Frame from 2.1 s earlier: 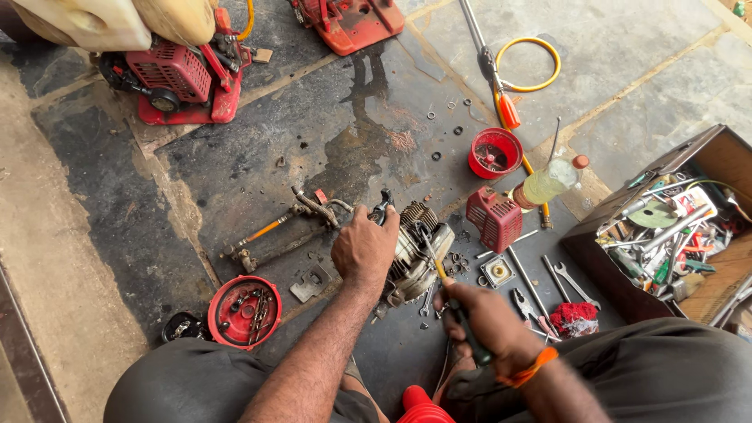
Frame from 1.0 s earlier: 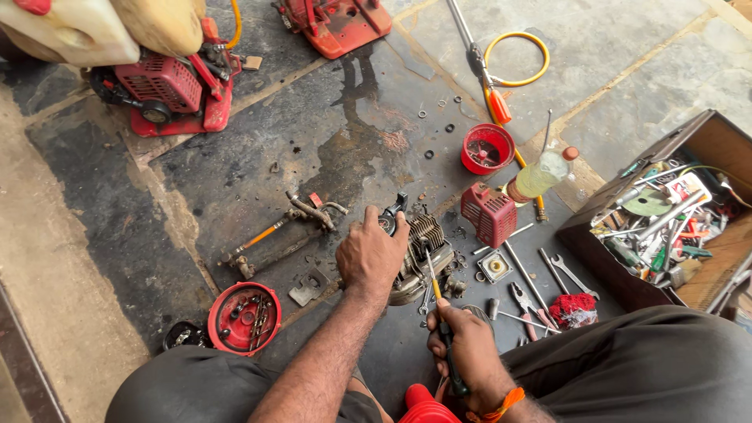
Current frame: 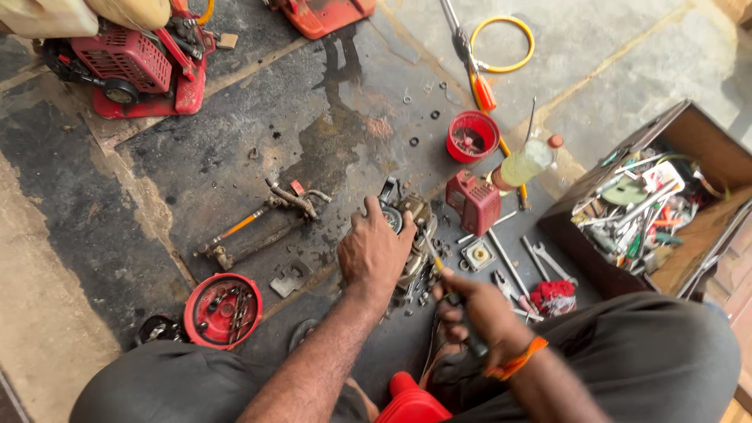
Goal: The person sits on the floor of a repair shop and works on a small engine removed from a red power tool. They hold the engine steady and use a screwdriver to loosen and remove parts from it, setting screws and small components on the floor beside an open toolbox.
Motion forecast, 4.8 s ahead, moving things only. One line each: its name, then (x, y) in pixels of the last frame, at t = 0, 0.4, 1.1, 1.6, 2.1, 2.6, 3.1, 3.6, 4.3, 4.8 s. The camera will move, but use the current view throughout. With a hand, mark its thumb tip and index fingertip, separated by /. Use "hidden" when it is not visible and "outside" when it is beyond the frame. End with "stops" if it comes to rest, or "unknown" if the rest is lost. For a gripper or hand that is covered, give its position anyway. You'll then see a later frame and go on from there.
small metal engine with cooling fins: (409, 243) (398, 241) (381, 239) (380, 239) (382, 242) (384, 243) (383, 243) (449, 263) (446, 266) (417, 264)
yellow screwdriver with dark green handle: (444, 277) (439, 271) (466, 279) (448, 259) (436, 271) (438, 277) (476, 265) (531, 238) (529, 221) (502, 215)
left hand: (410, 214)/(374, 212) (394, 209)/(363, 204) (375, 197)/(350, 194) (371, 199)/(347, 196) (374, 199)/(354, 200) (370, 202)/(353, 205) (370, 202)/(348, 201) (451, 234)/(415, 203) (433, 227)/(399, 205) (405, 199)/(369, 204)
right hand: (446, 277)/(439, 302) (445, 272)/(440, 306) (466, 296)/(462, 296) (456, 282)/(454, 257) (445, 285)/(440, 286) (444, 303)/(452, 290) (470, 278)/(466, 290) (541, 249)/(514, 262) (523, 235)/(503, 225) (493, 219)/(470, 227)

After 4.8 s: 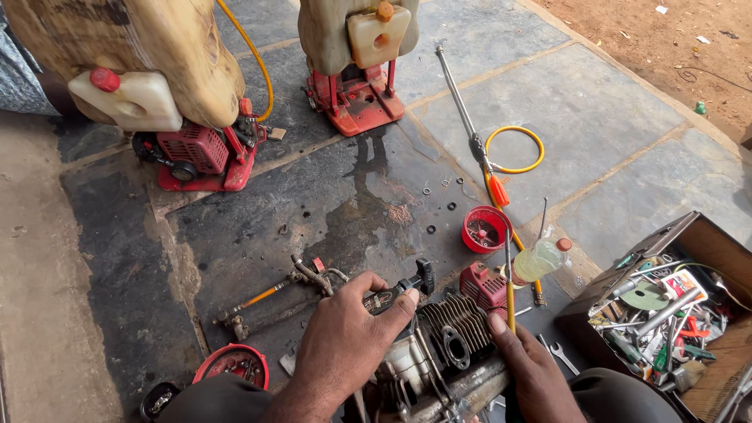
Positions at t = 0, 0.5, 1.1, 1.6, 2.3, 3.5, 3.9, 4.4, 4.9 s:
small metal engine with cooling fins: (425, 358) (463, 338) (434, 364) (484, 358) (441, 345) (407, 363) (359, 387) outside (345, 422)
yellow screwdriver with dark green handle: (511, 315) (662, 311) (513, 321) (722, 310) hidden (484, 290) (428, 311) (410, 336) (432, 334)
left hand: (417, 297)/(384, 296) (441, 331)/(400, 301) (431, 410)/(434, 372) (412, 414)/(420, 409) (388, 409)/(380, 385) (388, 334)/(359, 307) (340, 332)/(299, 331) (320, 371)/(285, 403) (317, 363)/(293, 381)
right hand: (501, 318)/(480, 323) (522, 319)/(516, 323) (530, 314)/(492, 332) (750, 407)/(641, 352) outside/(665, 292) (480, 273)/(454, 299) (431, 309)/(423, 330) (409, 350)/(394, 358) (421, 354)/(397, 348)

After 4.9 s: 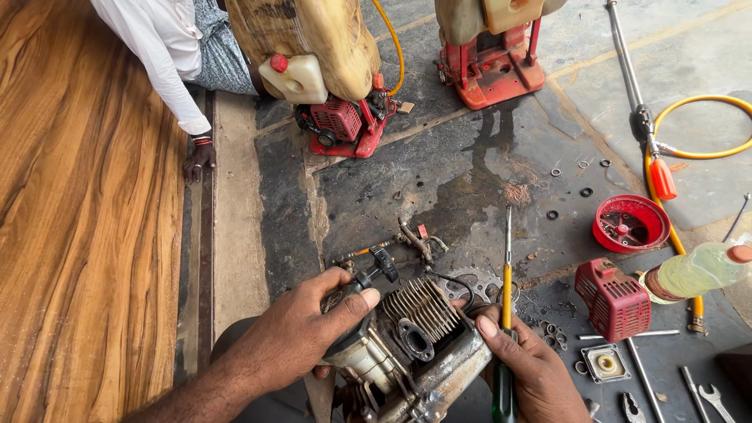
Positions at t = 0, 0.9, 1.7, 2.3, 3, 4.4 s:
small metal engine with cooling fins: (399, 352) (404, 354) (437, 354) (454, 322) (466, 304) (467, 302)
yellow screwdriver with dark green handle: (506, 308) (500, 311) (525, 301) (554, 308) (553, 368) (525, 325)
left hand: (375, 290)/(361, 304) (378, 296)/(368, 330) (436, 332)/(396, 288) (460, 289)/(438, 268) (475, 275)/(458, 259) (478, 271)/(464, 253)
right hand: (488, 322)/(469, 313) (493, 318)/(473, 322) (512, 308)/(488, 305) (530, 309)/(542, 329) (564, 402)/(574, 375) (554, 359)/(547, 344)

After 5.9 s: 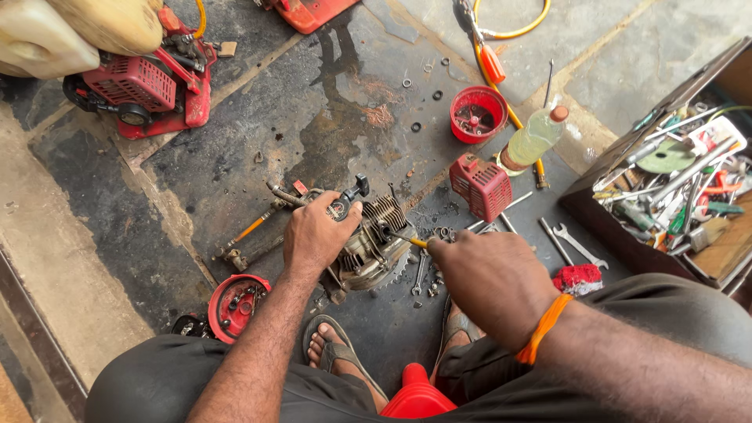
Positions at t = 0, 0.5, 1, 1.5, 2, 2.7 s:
yellow screwdriver with dark green handle: (425, 246) (414, 245) (446, 261) (441, 258) (416, 252) (437, 258)
right hand: (461, 272)/(452, 259) (447, 270)/(447, 265) (461, 281)/(451, 264) (456, 279)/(445, 256) (447, 294)/(428, 248) (453, 274)/(443, 258)

